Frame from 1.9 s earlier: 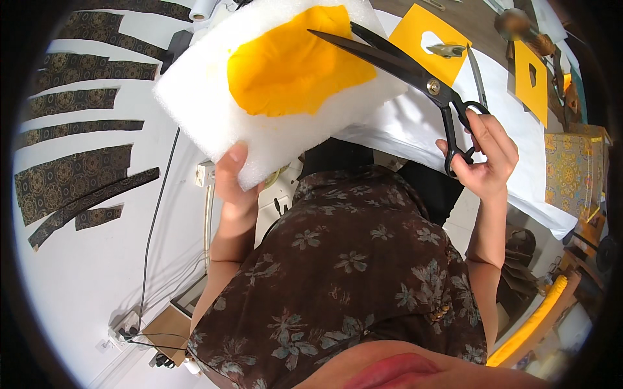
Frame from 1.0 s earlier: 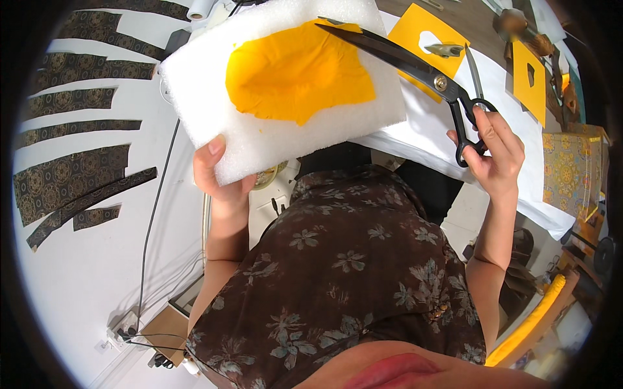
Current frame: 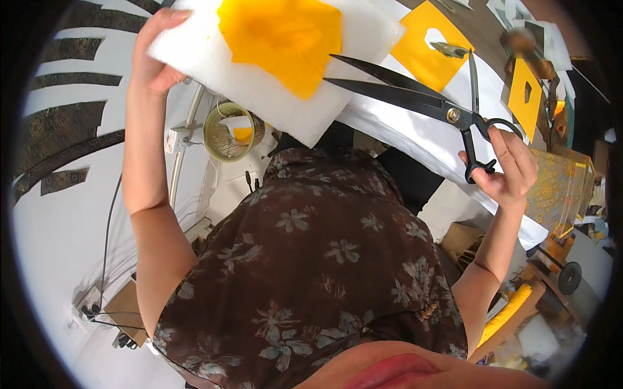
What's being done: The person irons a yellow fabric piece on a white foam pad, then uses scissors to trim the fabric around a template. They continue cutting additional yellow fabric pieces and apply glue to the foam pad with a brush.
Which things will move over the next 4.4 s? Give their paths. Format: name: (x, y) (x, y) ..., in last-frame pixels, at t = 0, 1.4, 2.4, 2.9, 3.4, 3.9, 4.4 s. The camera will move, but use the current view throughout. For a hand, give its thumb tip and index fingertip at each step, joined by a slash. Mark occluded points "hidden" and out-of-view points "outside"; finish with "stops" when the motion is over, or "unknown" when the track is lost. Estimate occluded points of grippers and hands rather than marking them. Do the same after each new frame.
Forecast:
white foam pad with yellow fabric: (280, 47) (296, 88) (300, 84) (295, 79) (202, 21) (212, 34) (215, 41)
large black scissors: (453, 115) (432, 140) (419, 139) (414, 135) (439, 75) (426, 17) (420, 14)
small triangular yellow fabric scrap: hidden hidden hidden (314, 121) (280, 27) (286, 5) (325, 20)
left hand: (169, 21)/(202, 19) (208, 29)/(238, 33) (215, 23)/(248, 31) (200, 30)/(224, 40) (146, 89)/(158, 54) (211, 113)/(218, 67) (221, 118)/(225, 73)
right hand: (466, 156)/(489, 124) (460, 172)/(471, 141) (449, 174)/(458, 142) (446, 172)/(456, 140) (418, 126)/(444, 101) (348, 32)/(382, 28) (345, 24)/(382, 23)

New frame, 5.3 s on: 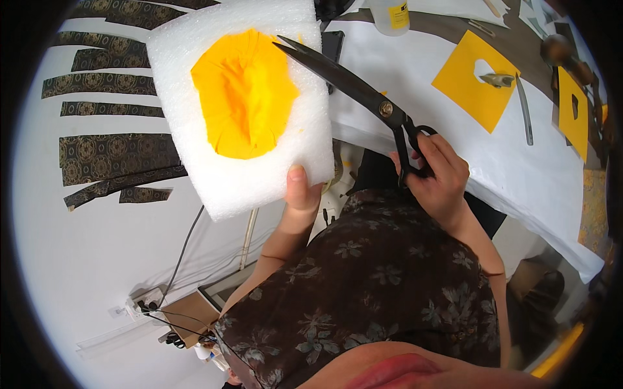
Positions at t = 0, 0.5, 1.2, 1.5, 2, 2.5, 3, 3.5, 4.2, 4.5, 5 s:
white foam pad with yellow fabric: (245, 105) (250, 106) (260, 89) (268, 78) (248, 91) (283, 77) (373, 68) (398, 62) (447, 80) (442, 64) (452, 76)
large black scissors: (386, 109) (392, 108) (503, 131) (524, 158) (549, 157) stops
small metal thread snips: (497, 80) (497, 80) (497, 80) (497, 80) (497, 80) (492, 78) (500, 36) (509, 41) stops
left hand: (292, 174)/(284, 129) (300, 173)/(290, 124) (268, 147)/(276, 116) (268, 133)/(275, 105) (251, 137)/(257, 105) (278, 130)/(290, 106) (352, 112)/(353, 88) (374, 126)/(403, 99) (390, 49)/(399, 47) (339, 11)/(381, 6) (428, 77)/(425, 39)
right hand: (401, 160)/(414, 135) (417, 162)/(424, 131) (514, 180)/(523, 154) (535, 203)/(542, 180) (436, 141)/(440, 113) (496, 82)/(494, 63) (509, 48)/(508, 36) (505, 144)/(516, 132) (500, 85)/(501, 52) (487, 87)/(497, 63) (467, 13)/outside

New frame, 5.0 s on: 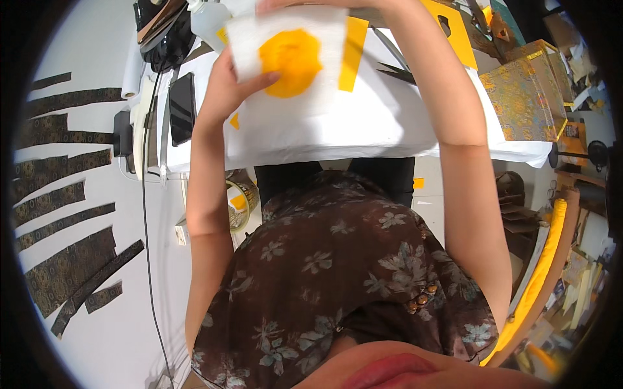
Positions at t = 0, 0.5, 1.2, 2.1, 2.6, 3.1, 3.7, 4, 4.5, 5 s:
white foam pad with yellow fabric: (288, 66) (236, 73) (285, 78) hidden hidden hidden hidden hidden hidden hidden
yellow card template with cutout: (354, 51) (327, 49) (341, 20) stops
yellow card template with cutout: (451, 31) (451, 31) (451, 28) (279, 49) (281, 48) (283, 49) (280, 49) (281, 48) (268, 48) (272, 46)
left hand: (270, 78)/(259, 44) (227, 93)/(210, 73) (270, 80)/(260, 62) (281, 55)/(251, 41) (285, 53)/(253, 38) (284, 51)/(253, 33) (283, 52)/(256, 32) (282, 56)/(256, 33) (266, 49)/(248, 33) (229, 46)/(245, 33)
right hand: (274, 3)/outside (342, 42)/(351, 11) (456, 22)/(479, 23) (293, 40)/(325, 4) (293, 42)/(328, 7) (297, 56)/(327, 16) (288, 61)/(323, 21) (289, 60)/(322, 22) (295, 61)/(315, 24) (299, 64)/(318, 30)

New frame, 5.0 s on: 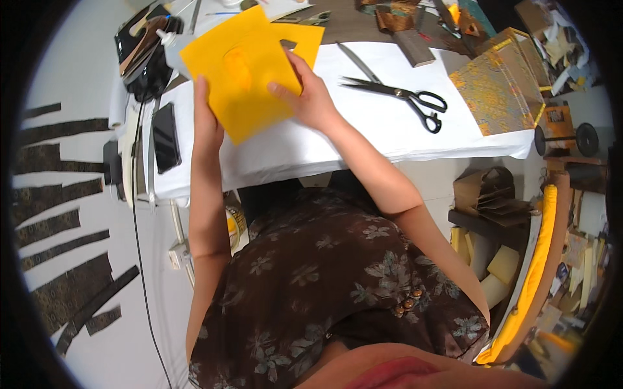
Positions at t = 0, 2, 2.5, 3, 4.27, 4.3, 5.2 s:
white foam pad with yellow fabric: hidden (267, 89) (253, 97) (250, 98) (233, 97) (232, 97) (245, 88)
yellow card template with cutout: (241, 74) (365, 58) (365, 58) hidden hidden hidden hidden
yellow patterned fabric scrap: hidden (189, 231) (189, 231) (189, 231) (239, 209) (239, 207) (216, 223)
left hand: (203, 76)/(218, 62) (167, 387)/(152, 373) unknown
right hand: (270, 88)/(286, 52) (332, 54)/(324, 55) (319, 52)/(313, 50) (313, 54)/(310, 46) (334, 50)/(315, 52) (335, 51)/(316, 53) (336, 50)/(323, 41)

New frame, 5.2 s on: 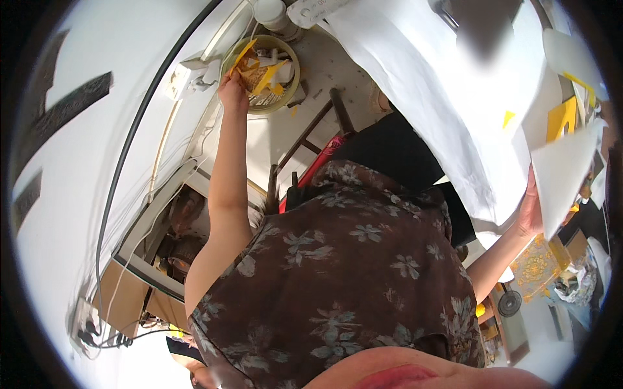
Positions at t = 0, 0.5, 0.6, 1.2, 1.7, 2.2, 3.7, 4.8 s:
white foam pad with yellow fabric: (565, 175) (551, 180) (550, 181) (542, 169) (540, 175) (567, 257) stops
yellow fabric piece with white backing: hidden hidden hidden hidden hidden (466, 232) (402, 136) (335, 172)
crumpled yellow fabric strip: hidden hidden hidden hidden hidden (389, 218) (389, 218) (366, 205)
left hand: (235, 70)/(233, 67) (216, 78)/(220, 74) (228, 80)/(228, 79) (235, 61)/(245, 73) (252, 77)/(252, 80) (268, 44)/(265, 49) (455, 170)/(448, 178) (438, 138)/(428, 133)
right hand: (567, 209)/(565, 168) (561, 196)/(559, 167) (561, 197)/(561, 165) (565, 190)/(558, 163) (556, 198)/(554, 184) (498, 271)/(500, 267) (404, 146)/(406, 147) (348, 190)/(346, 191)

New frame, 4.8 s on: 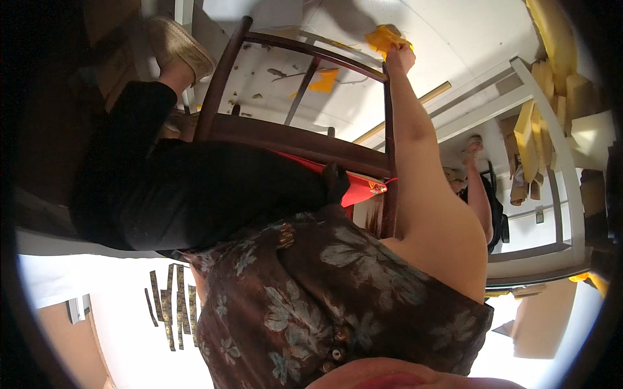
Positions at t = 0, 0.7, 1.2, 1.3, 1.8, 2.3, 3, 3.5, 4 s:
yellow fabric piece with white backing: (386, 38) outside (336, 61) (345, 93) (344, 83) (345, 80) (354, 65) (333, 33) hidden
crumpled yellow fabric strip: (399, 47) hidden hidden hidden hidden hidden (287, 326) outside outside
left hand: (187, 187)/(192, 177) (178, 288)/(181, 273) (169, 291)/(166, 268) (170, 289)/(166, 267) (168, 272)/(168, 256) (174, 273)/(175, 253) (224, 138)/(251, 94) (259, 265)/(252, 228) (110, 355)/(92, 353)
right hand: (393, 46)/(397, 46) (330, 10)/(344, 14) (332, 66)/(339, 59) (329, 93)/(336, 86) (330, 80)/(328, 74) (340, 98)/(344, 89) (303, 292)/(286, 282) outside unknown

